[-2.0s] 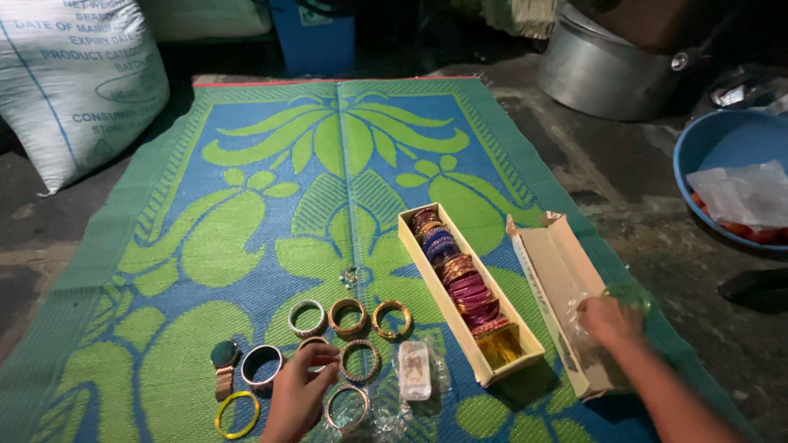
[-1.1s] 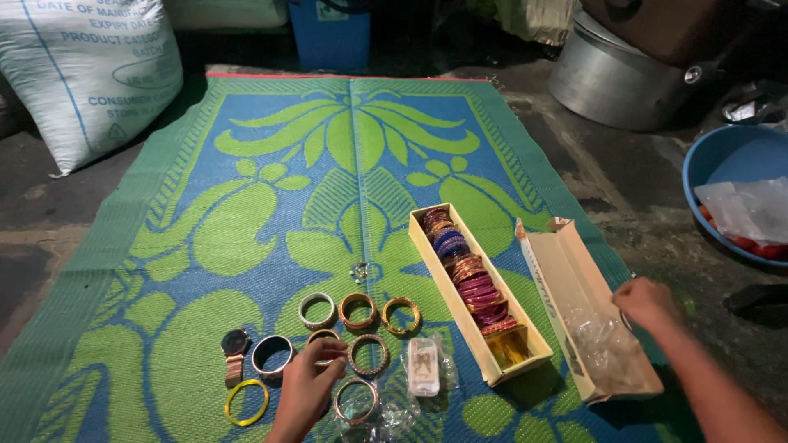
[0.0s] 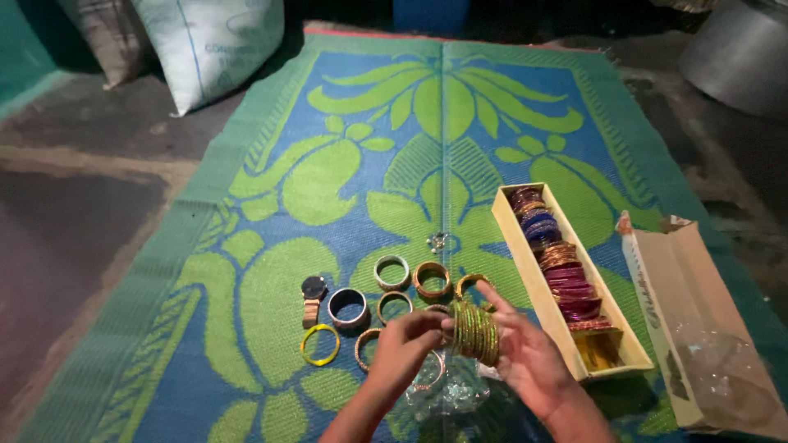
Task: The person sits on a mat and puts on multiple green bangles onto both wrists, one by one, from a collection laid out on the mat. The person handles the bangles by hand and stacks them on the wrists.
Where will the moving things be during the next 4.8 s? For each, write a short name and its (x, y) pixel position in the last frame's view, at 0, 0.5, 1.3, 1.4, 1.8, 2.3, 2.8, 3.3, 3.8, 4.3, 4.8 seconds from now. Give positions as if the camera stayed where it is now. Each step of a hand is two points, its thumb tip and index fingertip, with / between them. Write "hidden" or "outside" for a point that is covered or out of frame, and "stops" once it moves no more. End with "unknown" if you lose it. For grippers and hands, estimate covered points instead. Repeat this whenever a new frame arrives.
bunch of green bangles: (475, 332) (459, 340) (447, 330) (442, 328) (441, 331) (457, 338) (464, 340) (458, 335) (456, 337) (461, 349) (476, 346)
left hand: (438, 334)/(447, 318) (457, 337)/(455, 338) (464, 349)/(453, 340) (454, 343)/(445, 338) (448, 337)/(442, 338) (451, 342)/(468, 339) (453, 350)/(469, 344) (461, 357)/(466, 341) (461, 358)/(471, 341) (464, 361)/(486, 354) (457, 354)/(464, 339)
right hand: (500, 313)/(479, 285) (497, 309)/(469, 291) (481, 317)/(466, 298) (477, 328)/(476, 297) (446, 378)/(461, 296) (448, 377)/(457, 299) (451, 377)/(453, 312) (448, 373)/(457, 305) (448, 378)/(456, 305) (447, 387)/(444, 318) (447, 374)/(457, 317)

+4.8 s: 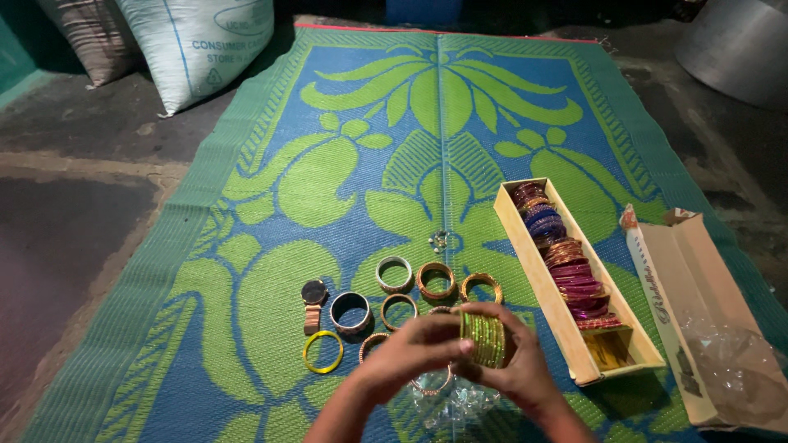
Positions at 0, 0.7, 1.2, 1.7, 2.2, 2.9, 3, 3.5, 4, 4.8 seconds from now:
bunch of green bangles: (484, 340) (481, 336) (482, 335) (480, 336) (478, 335) (482, 330) (483, 330) (484, 329) (483, 331) (416, 318)
left hand: (466, 348)/(471, 332) (467, 349)/(464, 291) (469, 347)/(464, 298) (470, 347)/(465, 301) (468, 342)/(465, 297) (472, 336)/(470, 341) (471, 337)/(476, 340) (471, 336)/(479, 339) (471, 337)/(479, 340) (427, 310)/(420, 318)
right hand: (456, 370)/(463, 311) (456, 368)/(471, 301) (458, 371)/(471, 304) (456, 373)/(468, 305) (460, 372)/(469, 302) (463, 365)/(475, 298) (467, 364)/(476, 296) (469, 364)/(476, 297) (470, 368)/(477, 299) (470, 360)/(482, 297)

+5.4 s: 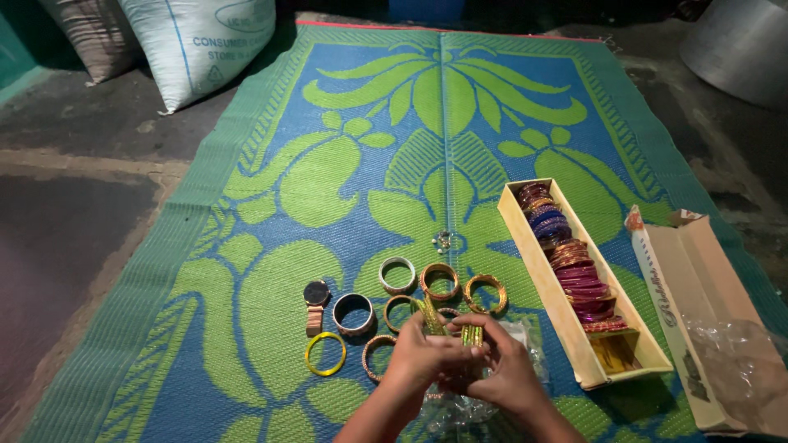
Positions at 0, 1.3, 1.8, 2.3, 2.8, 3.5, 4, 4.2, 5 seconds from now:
bunch of green bangles: (432, 319) (424, 311) (429, 313) (412, 310) (398, 313) (407, 311) (399, 325) (402, 328) (407, 332)
bunch of green bangles: (472, 341) (464, 343) (467, 356) (476, 351) (475, 353) (475, 350) (507, 343) (537, 330) (542, 397)
left hand: (474, 346)/(442, 319) (459, 348)/(441, 313) (466, 355)/(447, 319) (430, 316)/(432, 315) (407, 323)/(391, 306) (417, 322)/(419, 321) (408, 328)/(413, 337) (411, 335)/(416, 339) (415, 340)/(420, 344)
right hand: (449, 386)/(453, 322) (458, 387)/(463, 322) (457, 389)/(465, 325) (463, 380)/(476, 321) (463, 380)/(475, 325) (460, 379)/(472, 321) (497, 367)/(504, 315) (522, 358)/(533, 311) (537, 427)/(548, 376)

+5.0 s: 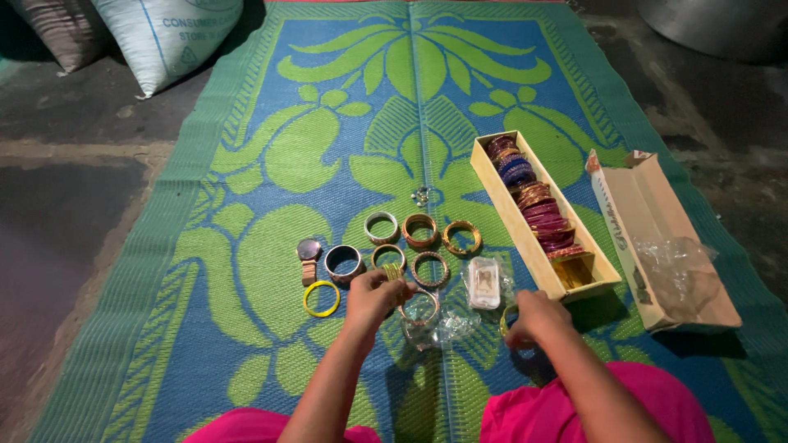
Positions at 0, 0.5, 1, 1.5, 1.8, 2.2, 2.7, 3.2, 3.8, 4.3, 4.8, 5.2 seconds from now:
bunch of green bangles: (392, 273) (400, 276) (423, 285) (437, 285) (441, 286) (439, 288) (416, 283) (421, 286) (420, 288) (429, 293) stops
bunch of green bangles: hidden hidden hidden hidden hidden hidden (447, 341) (462, 345) stops
left hand: (398, 279)/(404, 283) (411, 285)/(416, 287) (433, 299)/(435, 295) (437, 299)/(442, 288) (440, 296)/(437, 292) (439, 295)/(438, 290) (423, 289)/(425, 286) (429, 299)/(425, 291) (428, 297)/(424, 301) (436, 299)/(432, 298) stops
right hand: (509, 347)/(518, 307) (500, 349)/(511, 302) (447, 317)/(455, 263) (436, 318)/(436, 270) (442, 318)/(440, 269) (444, 316)/(443, 267) (456, 370)/(446, 322) (467, 371)/(452, 325) (463, 371)/(461, 317) (436, 327)/(439, 270) (434, 329)/(430, 270) (432, 324)/(432, 273)

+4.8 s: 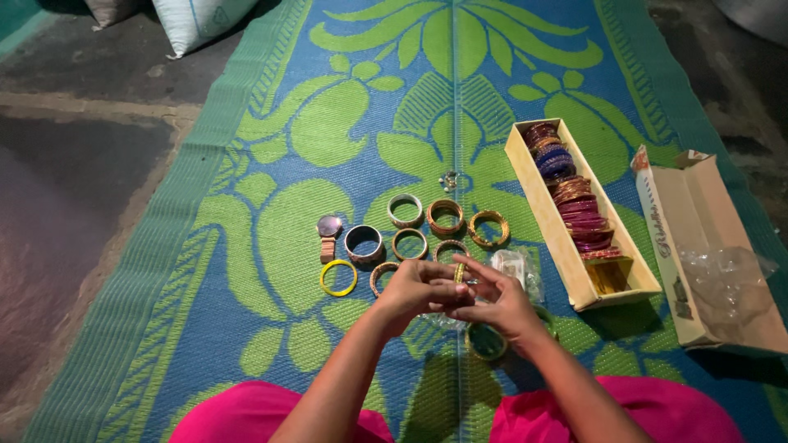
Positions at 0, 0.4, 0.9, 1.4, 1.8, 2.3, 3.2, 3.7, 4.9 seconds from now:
bunch of green bangles: (459, 277) (458, 276) (462, 275) (462, 279) (463, 283) (463, 277) (449, 269) (459, 274) (475, 265)
left hand: (460, 287)/(463, 279) (460, 283)/(460, 280) (464, 282)/(463, 281) (461, 273)/(454, 266) (459, 280)/(459, 261) (459, 279)/(448, 255) (425, 246)/(453, 233) (448, 264)/(462, 241) (446, 256)/(454, 255)
right hand: (457, 317)/(457, 256) (455, 312)/(459, 259) (460, 308)/(462, 257) (460, 307)/(462, 254) (462, 317)/(461, 252) (461, 309)/(463, 250) (462, 315)/(465, 249) (462, 306)/(467, 255) (473, 285)/(474, 252)

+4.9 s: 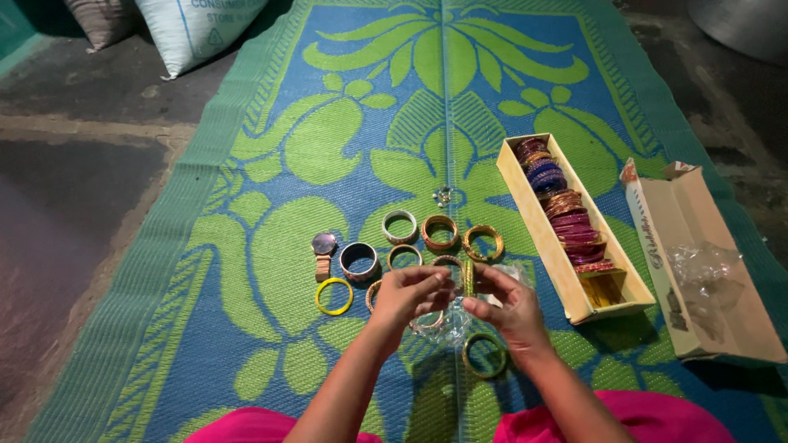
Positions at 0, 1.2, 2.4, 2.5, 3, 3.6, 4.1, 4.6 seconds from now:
bunch of green bangles: (469, 281) (459, 295) (460, 297) (456, 296) (445, 302) (441, 302) (431, 306) (434, 292)
left hand: (440, 272)/(448, 271) (478, 277)/(489, 255) (479, 306)/(488, 243) (489, 290)/(479, 239) (478, 304)/(500, 259) (481, 307)/(496, 282) (471, 322)/(489, 287) (457, 304)/(487, 283)
right hand: (468, 302)/(468, 267) (469, 311)/(455, 297) (479, 327)/(470, 299) (481, 313)/(476, 294) (469, 317)/(456, 292) (469, 316)/(448, 296) (457, 323)/(434, 302) (458, 328)/(452, 258)

